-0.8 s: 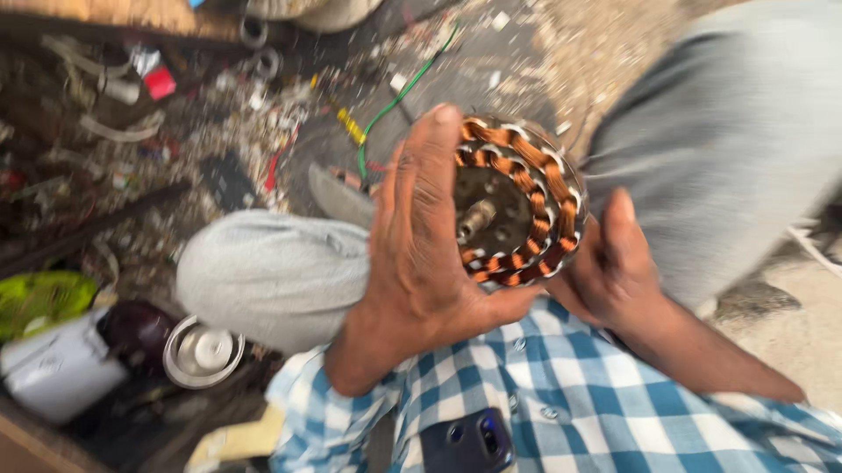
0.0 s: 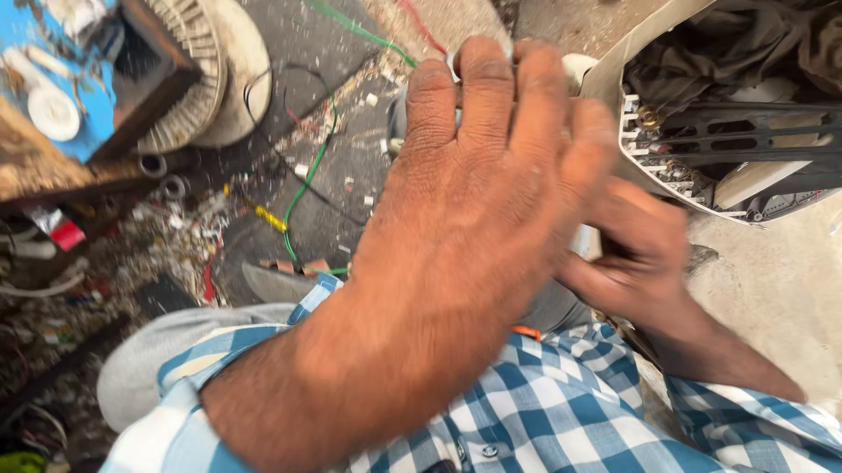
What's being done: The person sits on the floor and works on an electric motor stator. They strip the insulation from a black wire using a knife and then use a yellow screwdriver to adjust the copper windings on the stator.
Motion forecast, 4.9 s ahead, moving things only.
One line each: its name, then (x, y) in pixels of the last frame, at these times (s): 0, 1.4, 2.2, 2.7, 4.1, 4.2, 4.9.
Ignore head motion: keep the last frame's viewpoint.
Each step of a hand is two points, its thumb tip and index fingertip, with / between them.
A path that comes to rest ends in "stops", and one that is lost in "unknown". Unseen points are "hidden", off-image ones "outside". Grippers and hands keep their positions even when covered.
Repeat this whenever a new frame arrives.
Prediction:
left hand: (528, 198)/(583, 65) (569, 223)/(553, 219) (573, 218)/(552, 212) (553, 217)/(554, 215) (567, 223)/(550, 221) (573, 232)/(555, 234) (572, 264)/(565, 262)
right hand: (539, 248)/(547, 197) (576, 231)/(561, 221) (569, 215)/(562, 245) (560, 234)/(564, 209) (568, 230)/(560, 215) (559, 221)/(556, 208) (568, 236)/(558, 216)

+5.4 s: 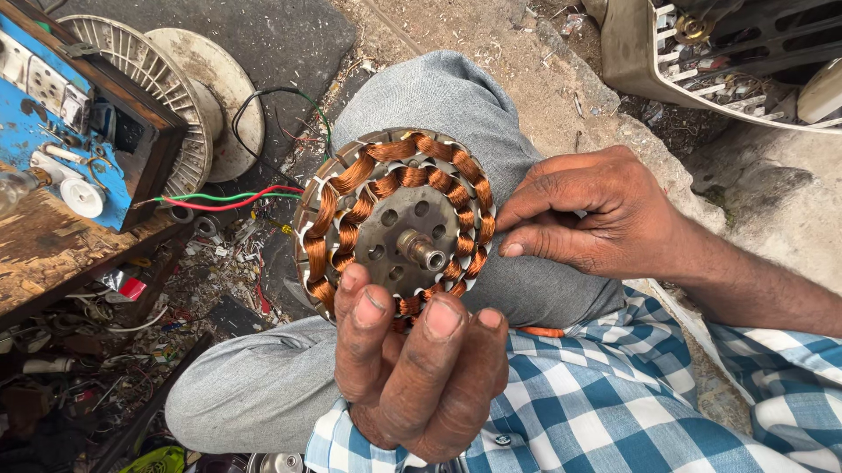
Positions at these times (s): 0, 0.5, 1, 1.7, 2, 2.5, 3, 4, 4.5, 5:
round motor stator with copper windings: (396, 230) (395, 232) (393, 228) (394, 229) (395, 228) (400, 221) (396, 233) (404, 224) (389, 217) (378, 200)
left hand: (485, 318)/(490, 317) (504, 259)/(493, 253) (502, 255)/(496, 241) (504, 256)/(494, 247) (502, 311)/(515, 313) (472, 316)/(490, 330) (504, 266)/(497, 259) (476, 321)/(471, 333) (452, 328)/(449, 324) (401, 394)/(345, 347)
right hand: (513, 249)/(501, 227) (514, 238)/(513, 223) (521, 235)/(511, 214) (514, 236)/(502, 215) (501, 236)/(502, 223) (505, 235)/(515, 222) (511, 226)/(514, 211) (492, 241)/(496, 207) (487, 237)/(486, 212) (477, 232)/(409, 162)

